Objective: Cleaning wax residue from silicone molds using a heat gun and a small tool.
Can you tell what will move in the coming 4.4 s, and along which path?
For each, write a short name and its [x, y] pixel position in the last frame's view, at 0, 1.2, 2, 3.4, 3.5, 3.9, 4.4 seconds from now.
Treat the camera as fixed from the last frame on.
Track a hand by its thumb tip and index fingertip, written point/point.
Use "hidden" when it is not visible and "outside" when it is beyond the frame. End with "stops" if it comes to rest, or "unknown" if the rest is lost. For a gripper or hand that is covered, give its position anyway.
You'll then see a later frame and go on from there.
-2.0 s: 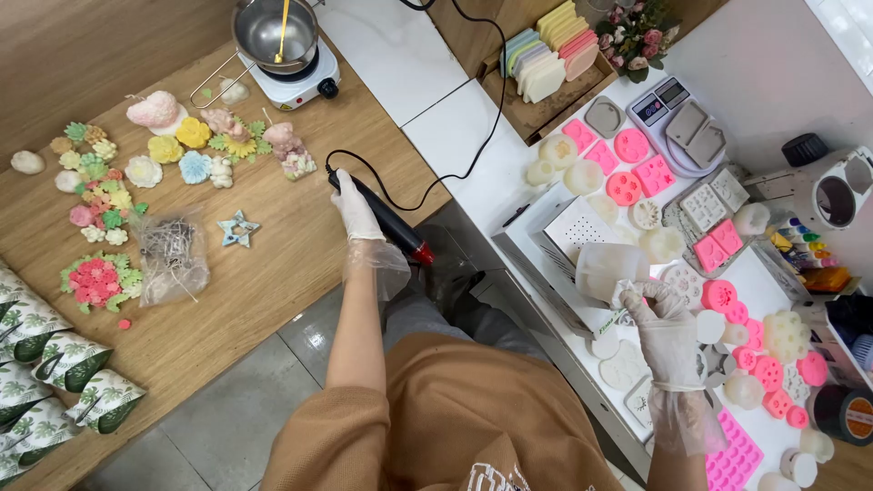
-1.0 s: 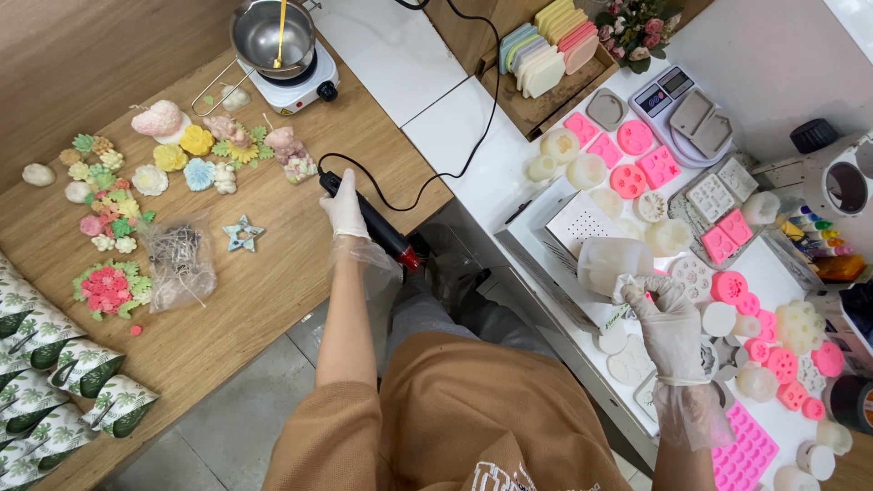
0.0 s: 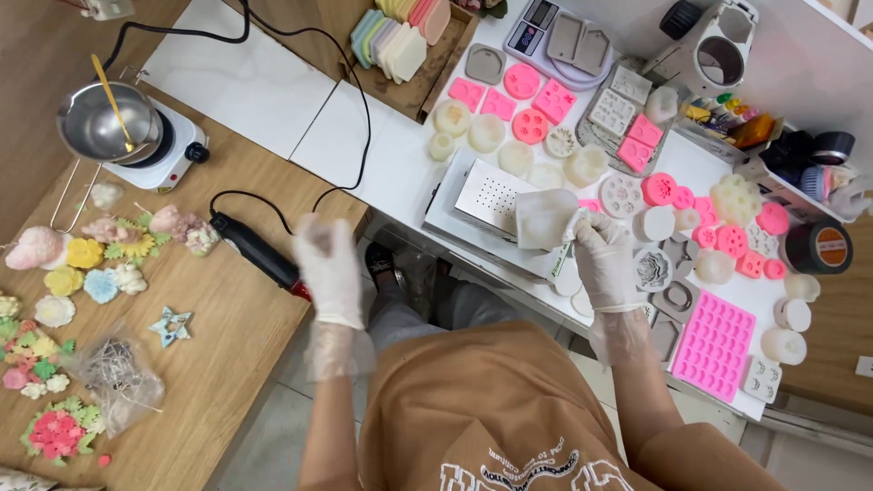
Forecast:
large translucent silicone mold: [546, 220] [550, 229] [541, 238] [507, 225] [507, 223] [528, 230] [527, 227]
small crumpled white tissue: [577, 222] [623, 220] [566, 224] [562, 202] [575, 196] [550, 199] [559, 197]
left hand: [345, 224]/[316, 213] [506, 177]/[564, 168] [521, 190]/[545, 165] [460, 179]/[513, 162] [451, 174]/[515, 160] [482, 189]/[510, 143] [539, 236]/[527, 178]
right hand: [574, 225]/[568, 229] [622, 235]/[632, 218] [568, 247]/[562, 222] [560, 227]/[557, 204] [587, 205]/[582, 180] [549, 215]/[557, 189] [552, 210]/[574, 150]

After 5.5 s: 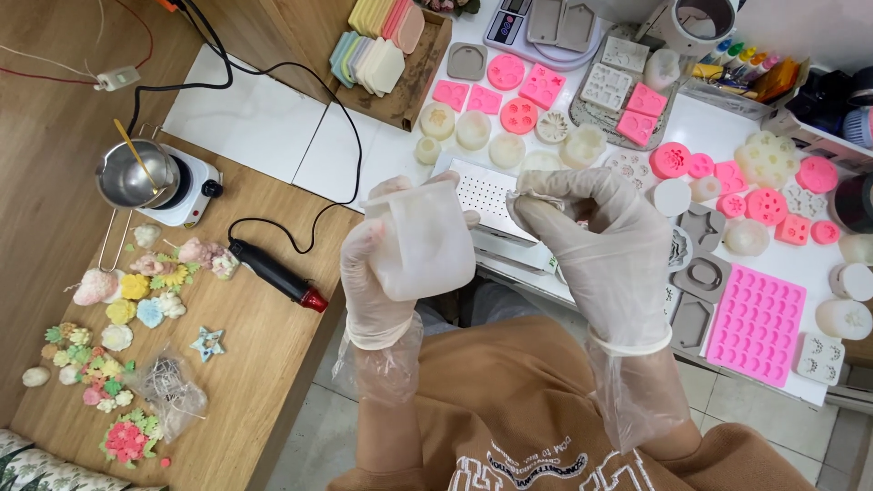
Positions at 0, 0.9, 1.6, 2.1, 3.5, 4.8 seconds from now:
large translucent silicone mold: [421, 243] [437, 257] [464, 264] [466, 262] [470, 255] [471, 256]
small crumpled white tissue: [527, 199] hidden [487, 259] [480, 248] [499, 224] [489, 226]
left hand: [371, 227]/[406, 178] [412, 226]/[418, 201] [422, 233]/[453, 207] [435, 239]/[444, 209] [426, 220]/[447, 208] [432, 213]/[454, 210]
right hand: [523, 207]/[537, 192] [448, 257]/[444, 241] [504, 285]/[496, 261] [483, 254]/[491, 244] [494, 233]/[503, 215] [487, 237]/[498, 224]

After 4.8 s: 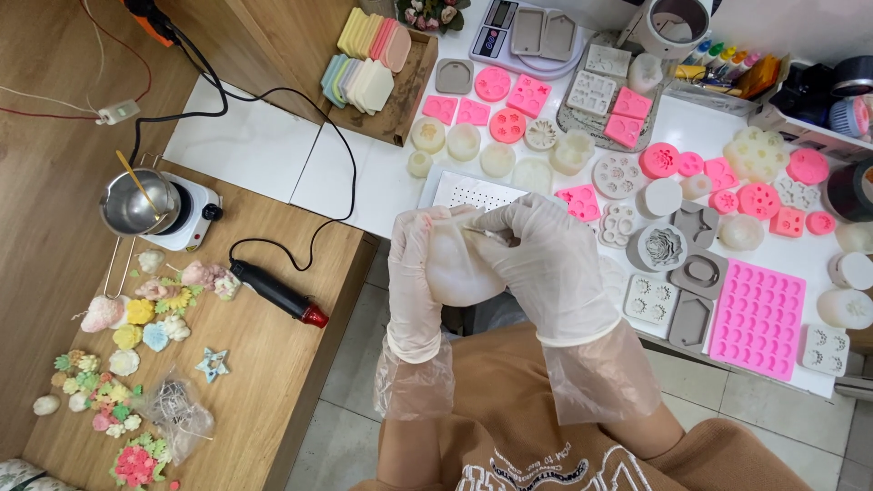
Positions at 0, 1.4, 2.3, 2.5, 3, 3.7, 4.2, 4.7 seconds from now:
large translucent silicone mold: [461, 259] [478, 274] [481, 275] [477, 274] [453, 276] [448, 263] [456, 271] [463, 272]
small crumpled white tissue: [477, 229] [498, 235] [498, 239] [502, 235] [545, 225] [527, 228] [527, 217] [523, 230]
left hand: [421, 219]/[443, 216] [448, 228]/[462, 229] [440, 231]/[471, 220] [450, 237]/[465, 229] [412, 225]/[448, 225] [400, 221]/[439, 214] [409, 227]/[446, 216] [420, 230]/[451, 220]
right hand: [476, 241]/[486, 228] [517, 262]/[494, 234] [494, 247]/[506, 226] [498, 241]/[498, 226] [540, 237]/[557, 224] [523, 249]/[533, 233] [530, 239]/[523, 237] [508, 258]/[521, 209]

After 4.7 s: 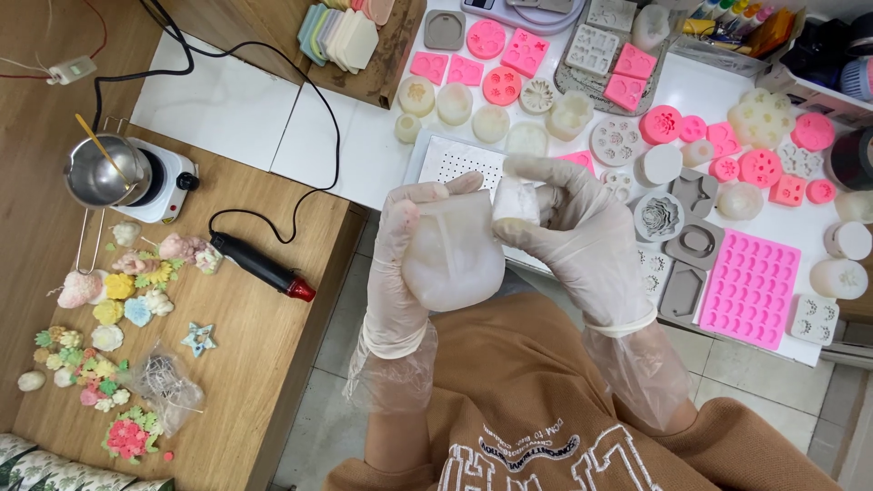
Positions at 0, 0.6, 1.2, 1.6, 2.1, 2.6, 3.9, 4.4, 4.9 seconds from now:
small crumpled white tissue: [516, 202] [516, 196] [495, 206] [514, 210] [506, 229] [467, 229] [493, 225] [499, 231] [490, 232]
left hand: [401, 207]/[437, 193] [393, 203]/[433, 193] [407, 202]/[439, 194] [389, 200]/[429, 194] [402, 208]/[438, 198] [406, 203]/[439, 197] [436, 197]/[462, 195] [441, 193]/[475, 196] [441, 197]/[485, 197]
right hand: [500, 233]/[514, 178] [514, 214]/[521, 193] [490, 221]/[508, 211] [505, 229]/[522, 218] [512, 249]/[513, 230] [491, 241]/[468, 232] [522, 235]/[520, 222] [530, 241]/[488, 225] [526, 234]/[523, 223]

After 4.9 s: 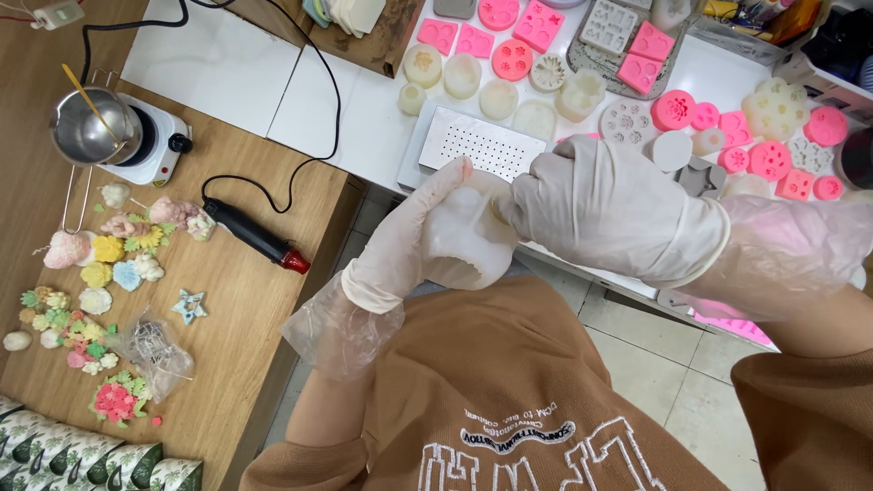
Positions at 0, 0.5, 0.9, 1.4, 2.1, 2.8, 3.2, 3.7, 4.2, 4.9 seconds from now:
large translucent silicone mold: [469, 235] [474, 233] [457, 238] [464, 231] [453, 221] [416, 174] [417, 147] [410, 134] [406, 140] [422, 123]
small crumpled white tissue: [502, 207] [516, 202] [672, 238] [536, 214] [521, 257] [493, 249] [489, 289] [464, 177] [451, 173] [485, 174]
left hand: [453, 168]/[499, 170] [455, 165]/[493, 179] [408, 161]/[475, 148] [435, 206]/[457, 129] [436, 213]/[447, 126] [385, 194]/[383, 79] [401, 168]/[394, 58] [410, 161]/[391, 42] [385, 166]/[381, 43] [384, 165]/[375, 34]
right hand: [540, 210]/[537, 198] [544, 218]/[516, 195] [664, 244]/[662, 210] [548, 236]/[559, 210] [537, 287]/[525, 257] [509, 272]/[499, 244] [497, 296]/[483, 274] [461, 197]/[471, 150] [440, 193]/[455, 164] [478, 190]/[503, 149]

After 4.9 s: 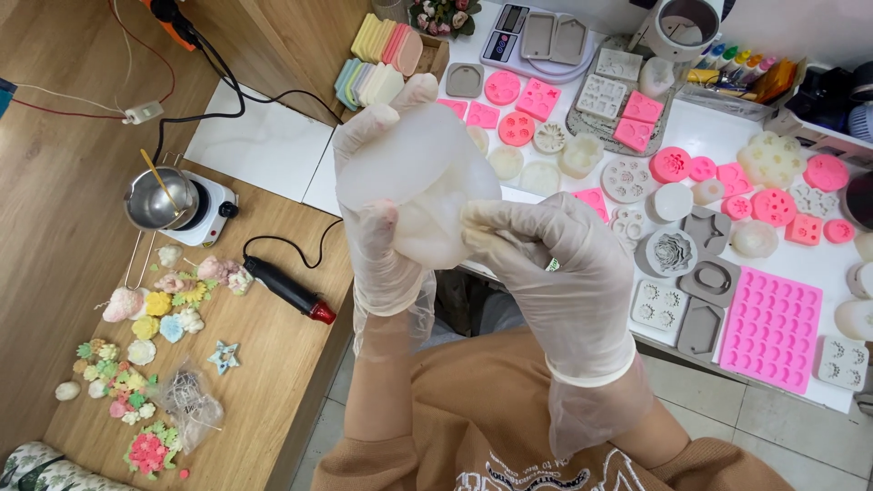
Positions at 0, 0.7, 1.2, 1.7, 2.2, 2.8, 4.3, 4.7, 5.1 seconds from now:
black heat gun with red nozzle: [288, 288] [288, 288] [288, 288] [288, 288] [288, 288] [288, 288] [288, 301] [294, 257] [364, 196]
large translucent silicone mold: [423, 184] [500, 198] [477, 213] [474, 210] [538, 210] [570, 196] [529, 196] [537, 184] [533, 187]
small crumpled white tissue: [475, 224] [522, 230] [507, 249] [574, 383] [591, 282] [609, 245] hidden hidden hidden
left hand: [393, 211]/[391, 125] [484, 215]/[467, 125] [424, 223]/[442, 130] [390, 194]/[434, 117] [518, 215]/[518, 133] [426, 255]/[435, 246] [282, 277]/[278, 281] [235, 254]/[284, 226] [310, 203]/[331, 169]
right hand: [470, 237]/[487, 204] [516, 239]/[538, 212] [506, 259]/[511, 240] [565, 391]/[564, 377] [663, 230]/[546, 223] [612, 202]/[589, 207] [536, 197]/[544, 193] [549, 186]/[555, 195] [552, 188]/[558, 202]

